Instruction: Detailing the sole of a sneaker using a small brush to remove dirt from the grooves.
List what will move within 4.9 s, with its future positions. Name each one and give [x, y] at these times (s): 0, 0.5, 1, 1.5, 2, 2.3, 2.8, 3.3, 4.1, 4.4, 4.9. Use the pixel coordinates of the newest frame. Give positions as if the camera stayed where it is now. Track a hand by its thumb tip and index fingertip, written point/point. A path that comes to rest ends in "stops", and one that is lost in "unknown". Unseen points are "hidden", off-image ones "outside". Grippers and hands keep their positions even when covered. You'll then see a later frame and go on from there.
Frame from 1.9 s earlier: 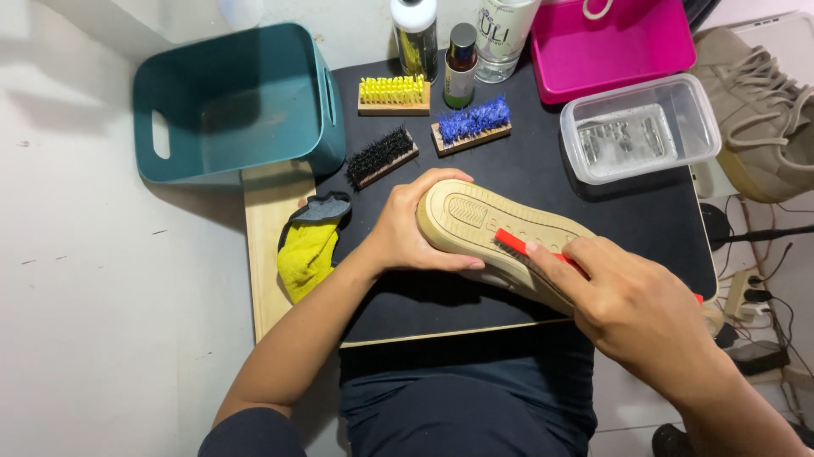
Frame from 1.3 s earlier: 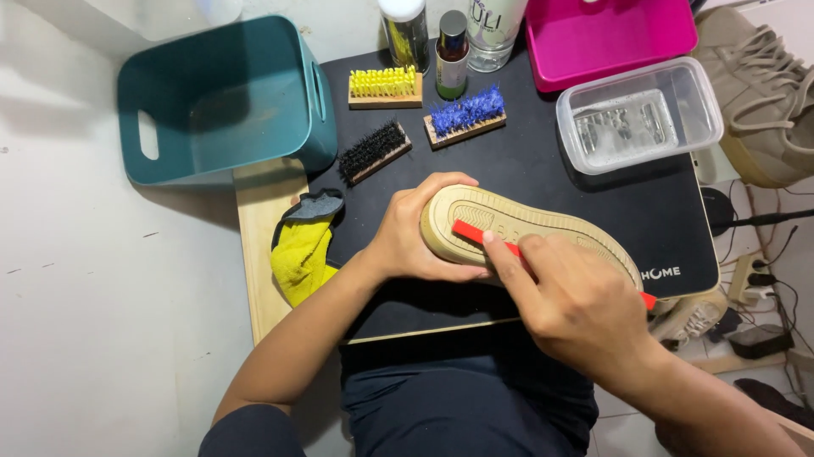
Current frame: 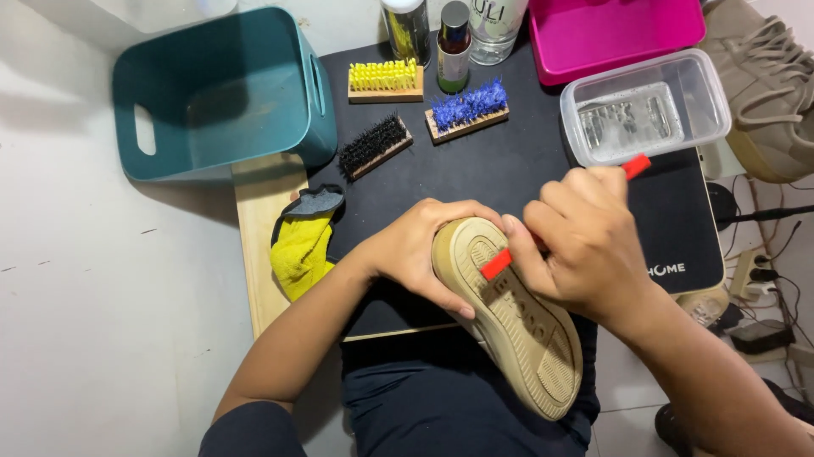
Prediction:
beige sneaker with tan sole: [511, 317] [489, 325] [488, 329] [489, 327] [489, 327] [488, 328] [490, 330] [490, 333] [490, 336] [489, 338] [514, 264]
small red detailing brush: [566, 217] [509, 197] [512, 207] [532, 204] [544, 211] [551, 217] [540, 241] [569, 241] [544, 262] [593, 293] [646, 318]
left hand: [469, 320]/[502, 233] [462, 308]/[476, 247] [459, 310]/[476, 248] [461, 309]/[480, 249] [462, 308]/[487, 246] [462, 308]/[486, 246] [460, 311]/[492, 246] [464, 315]/[495, 249] [465, 316]/[495, 249] [461, 320]/[498, 251] [461, 277]/[469, 183]
right hand: [513, 214]/[550, 243] [474, 203]/[500, 219] [476, 205]/[503, 230] [493, 196]/[517, 225] [511, 196]/[527, 227] [520, 195]/[535, 228] [513, 218]/[525, 251] [539, 215]/[549, 252] [517, 231]/[527, 262] [568, 262]/[583, 285] [630, 307]/[632, 271]

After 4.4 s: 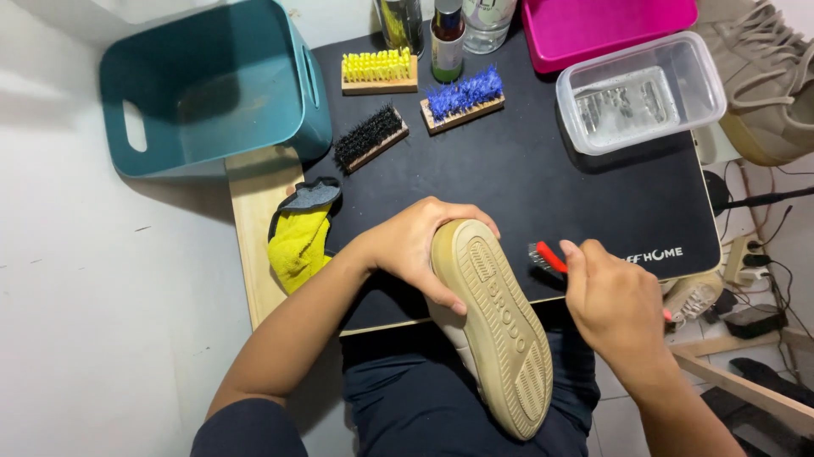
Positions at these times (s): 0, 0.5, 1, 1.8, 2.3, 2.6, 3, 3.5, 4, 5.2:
beige sneaker with tan sole: [493, 326] [518, 252] [515, 243] [517, 241] [519, 239] [526, 239] [523, 241] [528, 238] stops
small red detailing brush: [595, 281] [649, 304] [594, 294] [585, 275] [587, 273] [593, 283] [602, 287] [580, 272] [582, 265] [598, 269]
left hand: [465, 309]/[500, 239] [464, 266]/[471, 170] [470, 256]/[467, 164] [472, 253]/[470, 171] [476, 254]/[473, 171] [480, 258]/[478, 171] [479, 257]/[479, 173] [482, 260]/[481, 173] stops
right hand: [570, 250]/[584, 273] [633, 293]/[635, 258] [597, 312]/[549, 255] [573, 281]/[532, 243] [586, 285]/[542, 249] [587, 286]/[547, 253] [609, 291]/[560, 257] [573, 273]/[535, 241] [573, 271]/[535, 239] [596, 280]/[550, 245]

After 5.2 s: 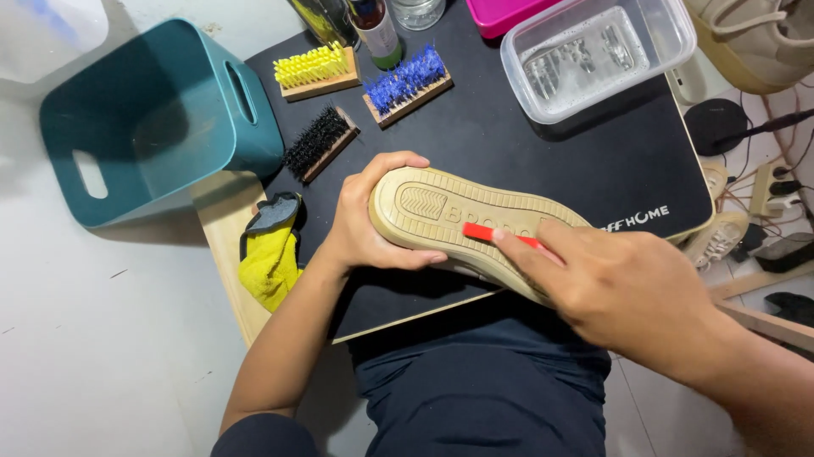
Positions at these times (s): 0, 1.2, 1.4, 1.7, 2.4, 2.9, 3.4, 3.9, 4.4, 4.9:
beige sneaker with tan sole: [483, 228] [487, 233] [488, 224] [481, 235] [482, 272] stops
small red detailing brush: [557, 253] [562, 255] [514, 238] [558, 239] [519, 183] [540, 204] [552, 210] [546, 217] [580, 231] [574, 234]
left hand: [442, 258]/[423, 166] [443, 265]/[422, 170] [451, 268]/[430, 172] [439, 266]/[420, 172] [433, 288]/[439, 194] [431, 282]/[439, 195] stops
right hand: [558, 264]/[504, 234] [580, 279]/[507, 240] [494, 245]/[460, 228] [556, 256]/[502, 234] [466, 220]/[481, 215] [481, 226]/[491, 221] [492, 223]/[501, 222] [488, 231]/[493, 229] [520, 244]/[531, 251] [517, 248]/[517, 249]

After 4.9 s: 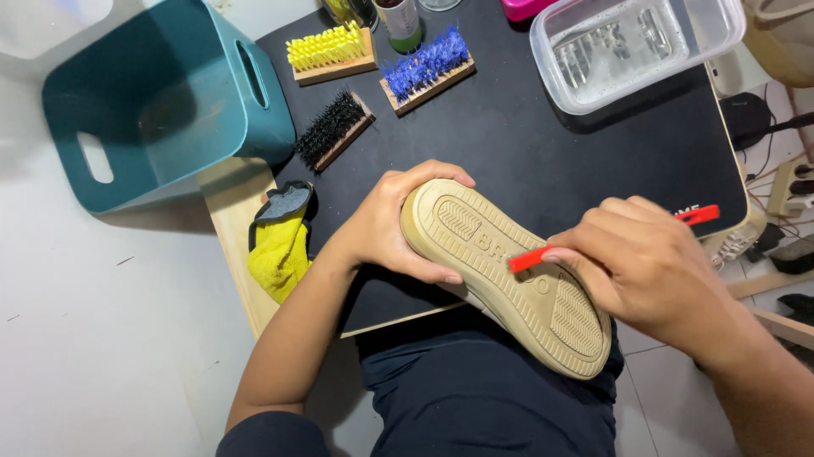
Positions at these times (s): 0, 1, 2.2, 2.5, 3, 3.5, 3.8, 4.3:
small red detailing brush: [613, 239] [647, 318] [652, 341] [706, 274] [705, 15] [710, 58] [709, 142] [578, 286]
right hand: [549, 251]/[549, 252] [581, 309]/[614, 323] [593, 323]/[619, 343] [666, 270]/[644, 256] [659, 35]/[631, 34] [691, 37]/[654, 29] [684, 107]/[664, 80] [582, 307]/[528, 249]

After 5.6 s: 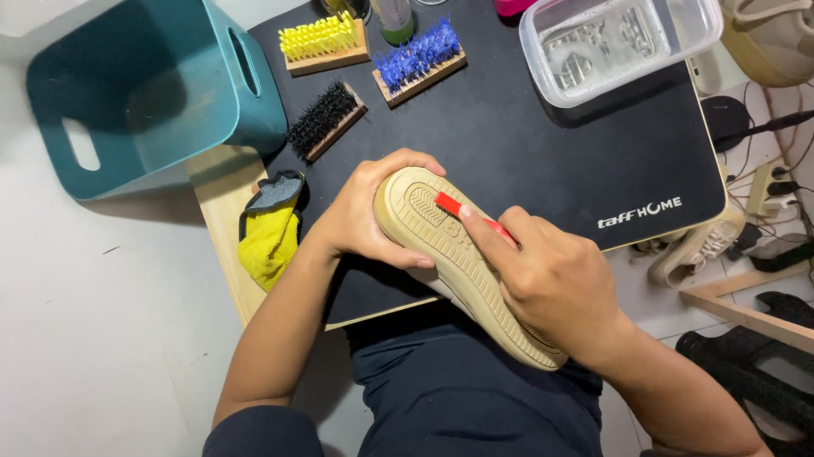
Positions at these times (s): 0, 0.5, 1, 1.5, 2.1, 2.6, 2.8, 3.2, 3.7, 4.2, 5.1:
small red detailing brush: [515, 242] [522, 245] [528, 247] [536, 258] [593, 304] [597, 311] [546, 271] [599, 295] [610, 299] [613, 308] [582, 237]
right hand: [517, 234]/[468, 211] [524, 251]/[476, 217] [541, 263]/[479, 222] [545, 269]/[485, 232] [612, 325]/[544, 276] [611, 328]/[546, 274] [540, 261]/[508, 241] [605, 298]/[554, 266] [623, 309]/[564, 269] [623, 320]/[563, 279] [532, 238]/[561, 258]

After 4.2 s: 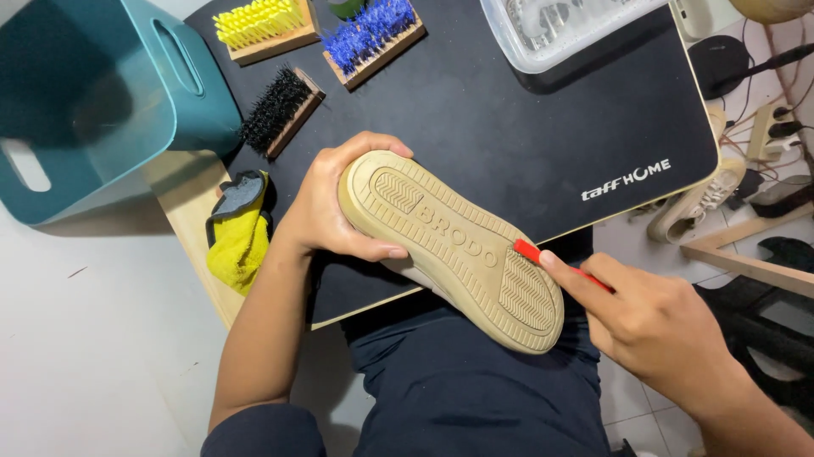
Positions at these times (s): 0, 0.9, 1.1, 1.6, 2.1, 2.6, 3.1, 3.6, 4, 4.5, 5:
beige sneaker with tan sole: [453, 249] [447, 256] [445, 260] [441, 262] [445, 268] [455, 274] [457, 281] [458, 279] stops
small red detailing brush: [603, 284] [564, 213] [544, 227] [525, 260] [541, 251] [533, 262] [556, 249] [553, 237] [559, 203] [502, 227] [498, 155]
left hand: [404, 252]/[406, 160] [405, 262]/[421, 169] [403, 266]/[424, 172] [404, 266]/[422, 175] [415, 261]/[426, 160] [427, 213]/[436, 172] [425, 217]/[424, 156] [424, 220]/[426, 163] [426, 218]/[429, 161] [424, 220]/[422, 162] [416, 213]/[412, 162]
right hand: [615, 294]/[548, 258] [510, 219]/[544, 237] [494, 238]/[532, 249] [474, 269]/[516, 287] [491, 250]/[530, 273] [481, 260]/[519, 281] [499, 248]/[529, 269] [498, 237]/[530, 257] [495, 214]/[534, 227] [457, 255]/[493, 256] [443, 182]/[485, 187]

